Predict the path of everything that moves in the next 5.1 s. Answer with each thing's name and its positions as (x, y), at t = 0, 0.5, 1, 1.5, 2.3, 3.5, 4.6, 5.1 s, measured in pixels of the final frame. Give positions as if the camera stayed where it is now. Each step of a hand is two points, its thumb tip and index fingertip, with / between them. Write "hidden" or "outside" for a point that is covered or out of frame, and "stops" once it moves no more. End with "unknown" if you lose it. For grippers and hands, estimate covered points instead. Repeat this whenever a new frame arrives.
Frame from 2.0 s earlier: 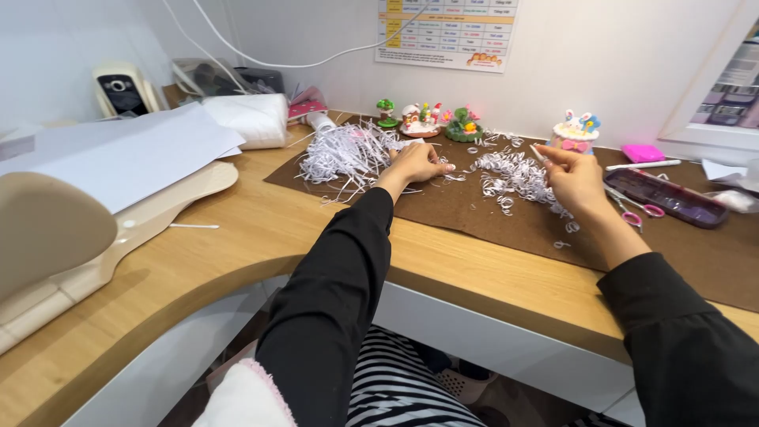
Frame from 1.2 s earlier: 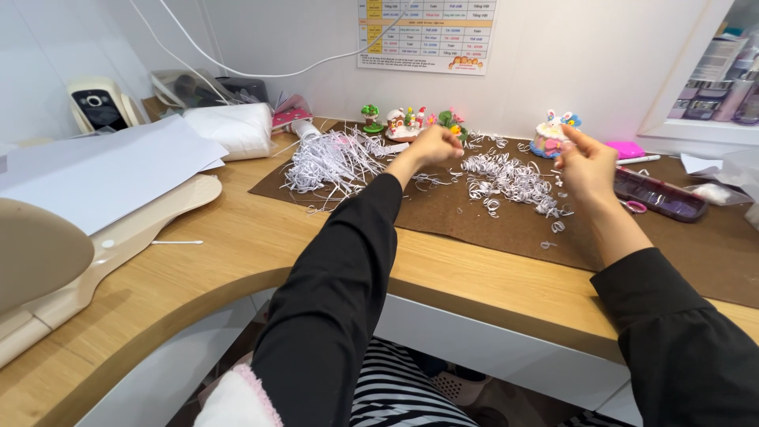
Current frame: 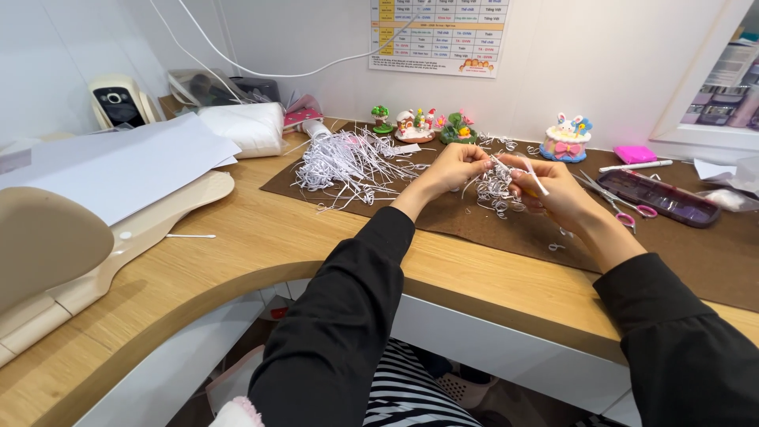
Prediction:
slim curling tool with white tip and yellow grip: (527, 190) (529, 187) (601, 167) (515, 201) (536, 202) (561, 177) (532, 182) (534, 187)
thin white paper strip: (522, 168) (500, 162) (484, 176) (489, 136) (506, 150) (485, 153) (510, 168) (501, 147)
left hand: (490, 164)/(492, 164) (496, 173)/(497, 172) (489, 169)/(483, 176) (486, 143)/(486, 141) (498, 145)/(497, 152) (488, 165)/(486, 167) (499, 180)/(497, 184) (485, 146)/(488, 149)
right hand: (512, 173)/(502, 156) (524, 171)/(513, 153) (606, 150)/(612, 133) (500, 187)/(483, 175) (517, 166)/(507, 147) (559, 167)/(565, 160) (528, 179)/(516, 163) (522, 167)/(510, 149)

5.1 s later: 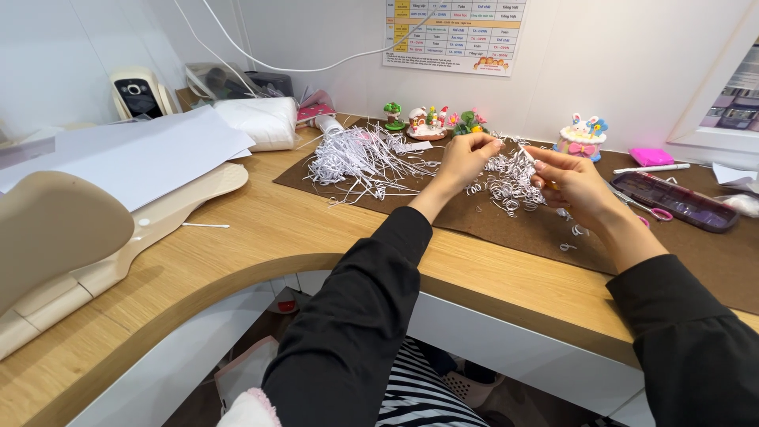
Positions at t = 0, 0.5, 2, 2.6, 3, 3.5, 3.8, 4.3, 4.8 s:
slim curling tool with white tip and yellow grip: (548, 186) (539, 188) (596, 146) (582, 149) (560, 168) (530, 201) (529, 202) (533, 199) (537, 190)
thin white paper strip: hidden hidden hidden (425, 160) (439, 158) (467, 182) (464, 173) (503, 170) (509, 167)
left hand: (500, 143)/(502, 146) (510, 164)/(515, 165) (420, 160)/(421, 159) (403, 154)/(408, 156) (439, 141)/(439, 135) (460, 181)/(448, 181) (454, 182)/(450, 183) (497, 173)/(499, 174) (499, 183)/(500, 186)
right hand: (537, 165)/(525, 147) (529, 170)/(515, 149) (600, 140)/(598, 118) (584, 151)/(576, 128) (554, 164)/(545, 147) (514, 187)/(503, 177) (514, 188)/(500, 178) (515, 181)/(499, 164) (528, 172)/(520, 156)

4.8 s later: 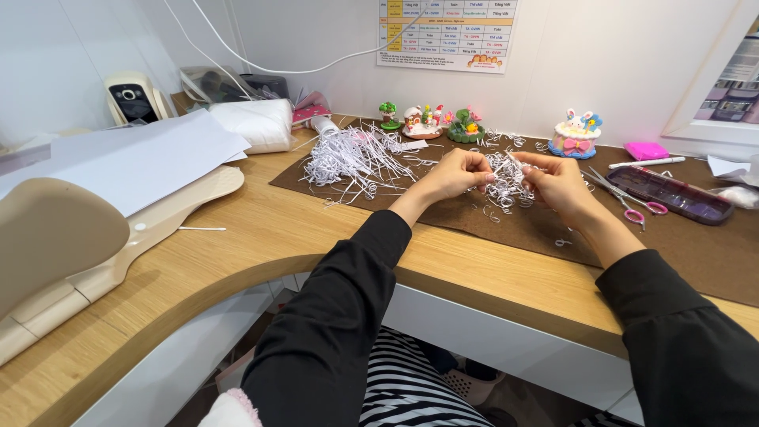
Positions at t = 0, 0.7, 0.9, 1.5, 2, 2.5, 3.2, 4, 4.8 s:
slim curling tool with white tip and yellow grip: (533, 186) (522, 196) (520, 198) (531, 194) (556, 165) (531, 176) (528, 180) (515, 188) (520, 190)
thin white paper strip: (504, 164) (491, 135) (501, 145) (498, 166) (521, 164) (507, 166) (501, 169) (496, 177) (495, 168)
left hand: (495, 180)/(496, 182) (485, 154)/(486, 154) (496, 160)/(499, 159) (493, 171)/(498, 169) (495, 183)/(495, 189) (474, 173)/(472, 177) (477, 176)/(473, 178) (483, 183)/(484, 175) (485, 167)/(493, 166)
right hand: (524, 168)/(515, 152) (508, 182)/(493, 165) (502, 183)/(488, 165) (512, 177)/(498, 157) (555, 156)/(545, 137) (522, 177)/(511, 159) (522, 180)/(511, 164) (511, 188)/(493, 175) (508, 177)/(492, 163)

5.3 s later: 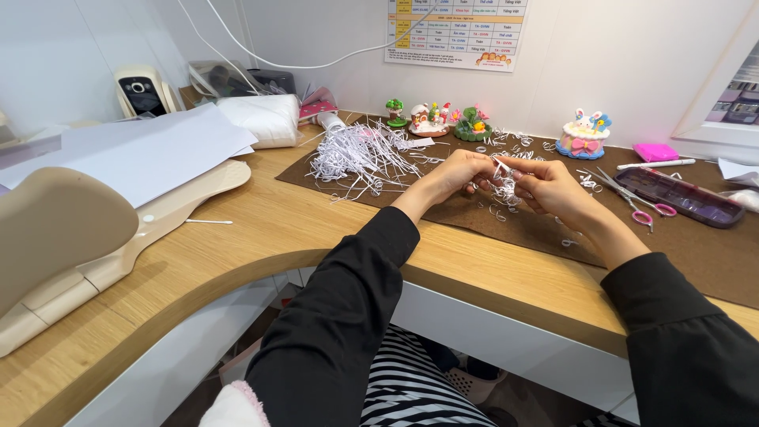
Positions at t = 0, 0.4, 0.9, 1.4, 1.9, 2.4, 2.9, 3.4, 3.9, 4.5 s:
slim curling tool with white tip and yellow grip: (527, 186) (541, 168) (583, 150) (564, 160) (557, 163) (555, 168) (555, 168) (544, 190) (552, 179) (551, 182)
thin white paper strip: hidden hidden hidden hidden hidden hidden (517, 131) (521, 134) (522, 157) (523, 184)
left hand: (499, 172)/(503, 175) (498, 178)/(505, 184) (448, 131)/(462, 118) (426, 175)/(430, 176) (412, 174)/(418, 176) (437, 163)/(433, 157) (517, 139)/(508, 143) (522, 132)/(521, 133) (478, 162)/(485, 149) (488, 156)/(485, 155)
right hand: (516, 176)/(498, 155) (537, 165)/(524, 146) (581, 148)/(577, 128) (565, 159)/(556, 142) (562, 164)/(550, 148) (557, 168)/(547, 151) (555, 166)/(545, 150) (530, 174)/(522, 154) (548, 166)/(549, 157) (545, 169)/(543, 156)

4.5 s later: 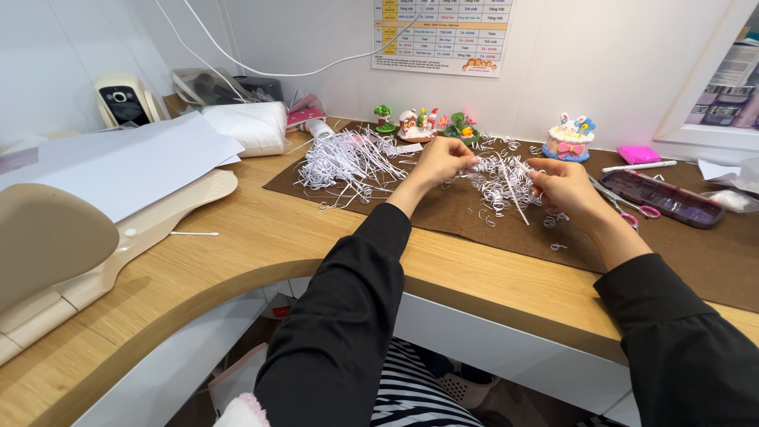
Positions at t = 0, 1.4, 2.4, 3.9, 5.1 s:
slim curling tool with white tip and yellow grip: (540, 187) (617, 154) (529, 185) (572, 156) (641, 139)
thin white paper strip: (512, 190) (487, 186) (500, 164) hidden hidden
pile of curled white paper strips: (504, 183) (504, 183) (504, 183) (504, 183) (566, 161)
left hand: (477, 162)/(475, 161) (490, 181)/(482, 186) (494, 154)/(492, 165) (437, 164)/(435, 169) (569, 182)/(563, 142)
right hand: (534, 175)/(531, 162) (621, 136)/(625, 117) (519, 180)/(502, 166) (568, 150)/(565, 132) (646, 135)/(651, 109)

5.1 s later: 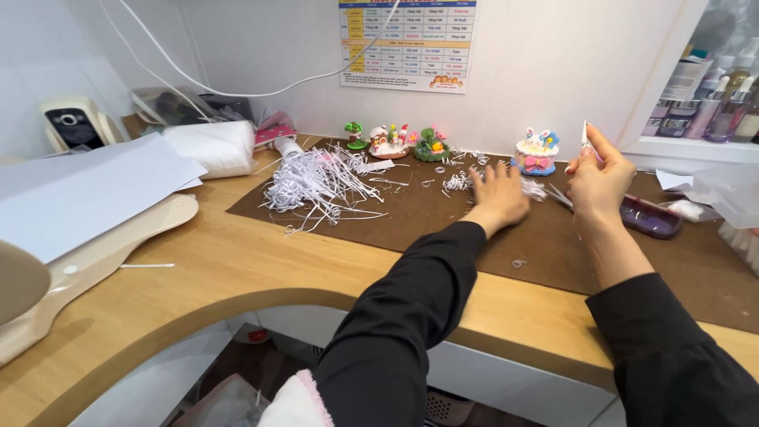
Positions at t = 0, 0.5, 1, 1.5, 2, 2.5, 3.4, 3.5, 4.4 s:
slim curling tool with white tip and yellow grip: (584, 154) (582, 172) (576, 164) (602, 156) (574, 177) (565, 170) (582, 182) (583, 183) (582, 198)
pile of curled white paper strips: (512, 185) (505, 162) (505, 162) (514, 164) (498, 188) (498, 182) (463, 195) stops
left hand: (525, 196)/(516, 157) (484, 128)/(470, 129) (535, 127)/(522, 129) (497, 149)/(489, 151) (478, 142)/(462, 146) (523, 149)/(517, 172) (497, 165)/(488, 170) (475, 151)/(470, 156) (462, 164)/(468, 161)
right hand: (587, 151)/(589, 126) (574, 154)/(556, 135) (574, 156)/(554, 141) (599, 150)/(586, 136) (571, 169)/(555, 156) (565, 166)/(550, 151) (578, 183)/(564, 169) (579, 185)/(565, 173) (579, 198)/(564, 186)

